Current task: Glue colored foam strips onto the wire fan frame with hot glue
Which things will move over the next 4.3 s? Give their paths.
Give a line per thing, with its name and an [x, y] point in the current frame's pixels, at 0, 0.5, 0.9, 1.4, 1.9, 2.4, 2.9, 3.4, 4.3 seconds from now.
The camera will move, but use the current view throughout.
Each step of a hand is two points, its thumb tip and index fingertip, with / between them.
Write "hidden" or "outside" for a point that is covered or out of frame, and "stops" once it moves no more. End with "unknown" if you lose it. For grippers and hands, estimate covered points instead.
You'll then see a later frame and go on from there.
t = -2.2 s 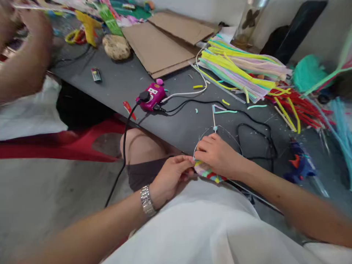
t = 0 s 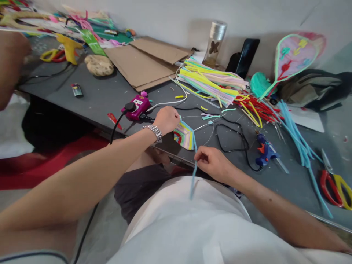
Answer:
wire fan frame with rainbow strips: [191, 133] [193, 133] [195, 135] [194, 135] [194, 136] [194, 137] [192, 138] stops
blue hot glue gun: [266, 151] [268, 150] [288, 142] [226, 119] [214, 115] [212, 118] [204, 124] [199, 125] [199, 133]
right hand: [201, 164]/[198, 164] [264, 153]/[270, 167] [289, 146]/[293, 149] [220, 127]/[222, 131] [206, 123]/[209, 127] [203, 128]/[206, 130] [202, 131]/[202, 130] [199, 130]/[202, 133] [203, 134]/[200, 132]

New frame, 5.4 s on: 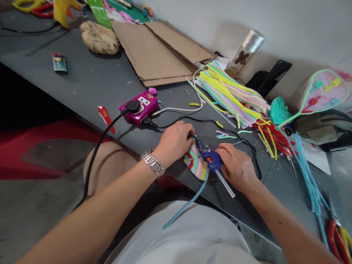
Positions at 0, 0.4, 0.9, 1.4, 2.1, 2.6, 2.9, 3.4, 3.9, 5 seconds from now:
wire fan frame with rainbow strips: [200, 163] [200, 163] [201, 163] [200, 163] [200, 162] [205, 157] [205, 157] [201, 160] [201, 159] [204, 162]
blue hot glue gun: [211, 158] [212, 158] [213, 159] [213, 159] [215, 159] [247, 148] [235, 137] [213, 131] stops
left hand: [189, 140]/[192, 137] [189, 140]/[192, 137] [190, 140]/[191, 137] [190, 140]/[192, 136] [190, 140]/[194, 135] [190, 140]/[194, 137] [190, 141]/[191, 138] [190, 140]/[189, 137] [190, 141]/[190, 135] [196, 158]/[198, 150]
right hand: [219, 158]/[215, 154] [219, 157]/[217, 155] [220, 156]/[218, 156] [221, 156]/[218, 156] [223, 159]/[216, 151] [233, 157]/[234, 153] [220, 144]/[219, 143] [203, 140]/[204, 138] stops

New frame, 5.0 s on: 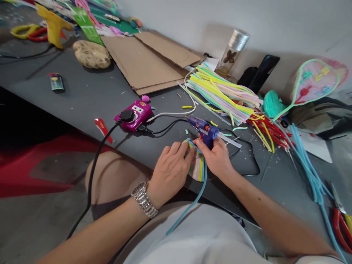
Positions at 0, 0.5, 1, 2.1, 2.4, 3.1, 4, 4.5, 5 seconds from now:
blue hot glue gun: [206, 131] [205, 131] [238, 138] [239, 164] [244, 166] [231, 172] stops
left hand: [192, 159]/[193, 151] [190, 159]/[195, 149] [190, 161]/[197, 150] [186, 160]/[198, 155] [186, 162]/[200, 155] [188, 161]/[201, 151] [190, 161]/[198, 152] stops
right hand: [198, 140]/[197, 140] [197, 140]/[198, 138] [223, 146]/[228, 142] [243, 173]/[237, 160] [245, 175]/[240, 163] [272, 131]/[276, 137] [188, 131]/[192, 132] [187, 132]/[192, 134] [188, 134]/[191, 135]

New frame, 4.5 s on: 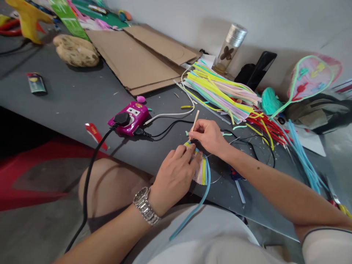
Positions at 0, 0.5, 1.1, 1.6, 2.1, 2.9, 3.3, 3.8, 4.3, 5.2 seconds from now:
small wooden stick: [194, 125] [194, 126] [196, 127] [197, 128] [196, 130] [196, 131] [201, 126] [195, 131] [230, 119] [229, 192]
left hand: [192, 164]/[200, 153] [192, 164]/[200, 154] [192, 164]/[200, 154] [193, 164]/[200, 154] [194, 164]/[200, 155] [192, 164]/[199, 156] [193, 164]/[200, 155] [192, 164]/[199, 156] [191, 164]/[201, 155] [201, 164]/[203, 154]
right hand: [188, 134]/[193, 135] [189, 135]/[192, 137] [189, 136]/[194, 138] [190, 136]/[194, 138] [190, 138]/[194, 140] [190, 138]/[195, 141] [191, 135]/[197, 136] [191, 139]/[194, 141] [219, 126]/[220, 130] [224, 192]/[214, 190]

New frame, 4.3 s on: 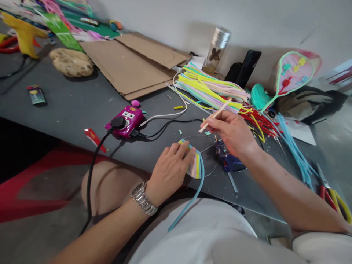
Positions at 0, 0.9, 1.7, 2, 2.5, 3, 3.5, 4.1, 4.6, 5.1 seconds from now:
long light blue fuzzy strip: [201, 184] [201, 185] [204, 179] [207, 179] [202, 195] [202, 186] stops
small wooden stick: [215, 115] [220, 181] [209, 197] [217, 196] [217, 195] [223, 150] [209, 144] [207, 141] [211, 131] [281, 153]
left hand: [186, 160]/[194, 151] [195, 160]/[197, 150] [194, 156]/[194, 153] [196, 155]/[197, 155] [199, 164]/[200, 158] [200, 167]/[202, 159] stops
right hand: [205, 122]/[208, 126] [216, 182]/[205, 180] [209, 196]/[201, 203] [214, 194]/[207, 202] [216, 196]/[207, 196] [218, 150]/[212, 153] [204, 143]/[206, 149] [201, 142]/[203, 148] [204, 130]/[209, 138] [272, 153]/[275, 147]

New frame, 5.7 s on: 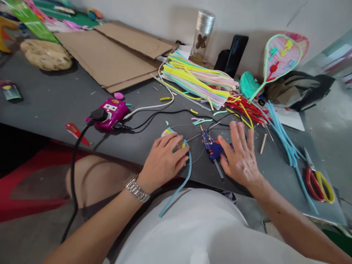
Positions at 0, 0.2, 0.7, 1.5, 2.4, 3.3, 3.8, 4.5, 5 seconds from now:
blue hot glue gun: [213, 148] [211, 147] [208, 149] [203, 154] [201, 157] [201, 156] [206, 143] [202, 132] [196, 127]

